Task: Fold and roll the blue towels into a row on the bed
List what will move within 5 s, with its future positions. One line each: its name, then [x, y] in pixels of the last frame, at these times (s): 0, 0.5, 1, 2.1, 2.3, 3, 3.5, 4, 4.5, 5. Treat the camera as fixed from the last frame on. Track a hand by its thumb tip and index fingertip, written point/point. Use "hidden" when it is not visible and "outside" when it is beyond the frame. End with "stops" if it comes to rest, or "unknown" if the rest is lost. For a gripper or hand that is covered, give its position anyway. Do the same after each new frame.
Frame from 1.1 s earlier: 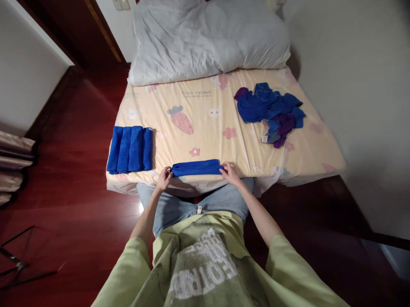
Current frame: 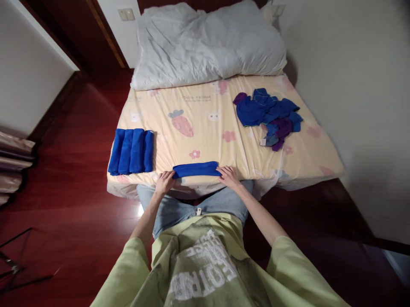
blue towel with white tag: [196, 170] [196, 167] [198, 167] [188, 161] [172, 157] [159, 151] [160, 154] [159, 150] stops
left hand: [173, 179]/[176, 172] [172, 170]/[174, 166] [174, 171]/[177, 164] [172, 182]/[171, 173] [167, 179]/[163, 173] [155, 172]/[150, 166] [157, 171]/[156, 168] [158, 172]/[159, 162] [160, 168]/[159, 160] [159, 166]/[156, 156]
right hand: [220, 175]/[214, 170] [220, 169]/[216, 165] [218, 169]/[214, 165] [197, 147]/[198, 145] [171, 135]/[173, 132] [157, 133]/[160, 131] [158, 134]/[158, 132] [149, 144]/[152, 134] [145, 145]/[150, 137] [152, 145]/[152, 138]

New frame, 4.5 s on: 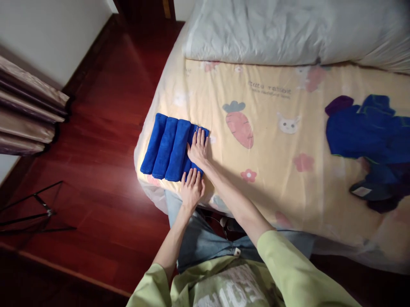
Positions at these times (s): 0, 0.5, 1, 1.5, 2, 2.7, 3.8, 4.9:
blue towel with green trim: [356, 130] [356, 130] [356, 130] [356, 130] [362, 129] [295, 196] [271, 198] [275, 219]
left hand: [202, 180]/[202, 169] [201, 177]/[200, 163] [266, 196]/[266, 191] [265, 192]/[264, 188] [265, 197]/[262, 193] [264, 199]/[261, 193] [264, 269]/[271, 267] outside
right hand: [188, 142]/[195, 131] [202, 149]/[202, 136] [335, 231]/[324, 225] [353, 163]/[344, 155] [356, 145]/[337, 140] [322, 285]/[306, 246] [271, 263]/[267, 262] [345, 248]/[341, 230]

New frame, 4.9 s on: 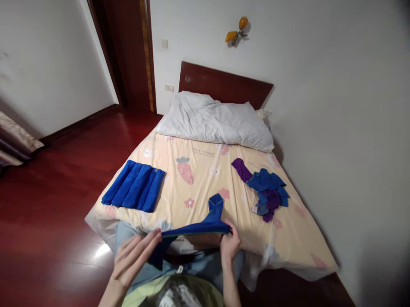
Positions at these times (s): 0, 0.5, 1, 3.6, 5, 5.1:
blue towel with green trim: [200, 227] [184, 231] [157, 227] [205, 204] [207, 201] [208, 200]
left hand: [146, 248]/[160, 235] [118, 219]/[120, 214] [84, 200]/[81, 197] [175, 166]/[174, 167] [188, 187]/[185, 179] [187, 197]/[186, 188]
right hand: [228, 232]/[226, 221] [247, 232]/[242, 224] [233, 249]/[232, 247] [247, 186]/[245, 189] [232, 194]/[237, 191] [231, 204]/[237, 199]

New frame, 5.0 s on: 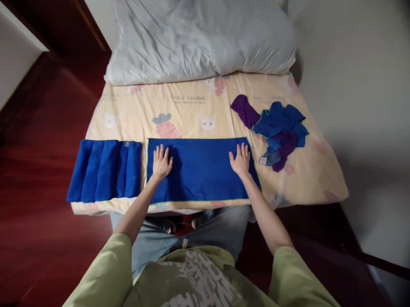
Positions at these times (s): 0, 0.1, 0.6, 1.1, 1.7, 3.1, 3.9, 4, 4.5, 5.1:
blue towel with green trim: [201, 169] [201, 168] [200, 171] [200, 175] [201, 175] [201, 173] [195, 170] [192, 169] [190, 168] [197, 171]
left hand: [172, 158]/[167, 148] [173, 171]/[170, 160] [163, 191]/[161, 180] [148, 208]/[152, 202] [146, 206]/[150, 202] [210, 207]/[206, 206] [206, 199]/[204, 206] [206, 199]/[204, 207] [205, 198]/[205, 209] [201, 214]/[201, 223]
right hand: [231, 152]/[238, 145] [231, 165]/[237, 156] [248, 183]/[253, 175] [259, 189]/[259, 189] [239, 193]/[244, 183] [238, 194]/[244, 185] [219, 152]/[213, 148] [210, 143]/[205, 140] [200, 139]/[201, 140] [209, 122]/[211, 122]

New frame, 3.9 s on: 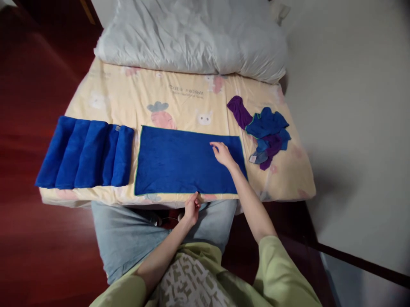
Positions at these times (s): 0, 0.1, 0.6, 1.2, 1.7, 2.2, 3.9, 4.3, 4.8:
blue towel with green trim: [190, 162] [187, 161] [183, 161] [193, 162] [175, 184] [174, 244] [186, 174] stops
left hand: [198, 191]/[195, 199] [198, 191]/[196, 199] [198, 190]/[196, 201] [196, 203]/[193, 213] [106, 239]/[110, 224] [21, 303]/[37, 271] [148, 199]/[146, 194] [147, 203]/[146, 198] [145, 201]/[144, 199]
right hand: [214, 147]/[208, 142] [205, 137]/[201, 135] [195, 133]/[196, 134] [209, 115]/[210, 115] [240, 125]/[243, 122] [279, 218]/[285, 204] [221, 197]/[222, 197] [221, 201]/[220, 202] [221, 200]/[219, 201]

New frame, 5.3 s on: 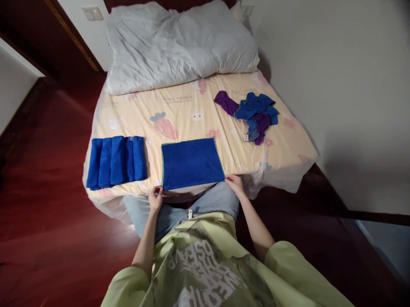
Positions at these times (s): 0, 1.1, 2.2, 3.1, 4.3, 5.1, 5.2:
blue towel with green trim: [192, 163] [191, 164] [193, 165] [190, 155] [188, 148] [188, 150] [189, 153]
left hand: [162, 188]/[162, 188] [161, 148]/[164, 147] [162, 146]/[163, 147] [160, 135]/[160, 135] [178, 161]/[179, 152] [163, 174]/[167, 172] [162, 177]/[167, 175]

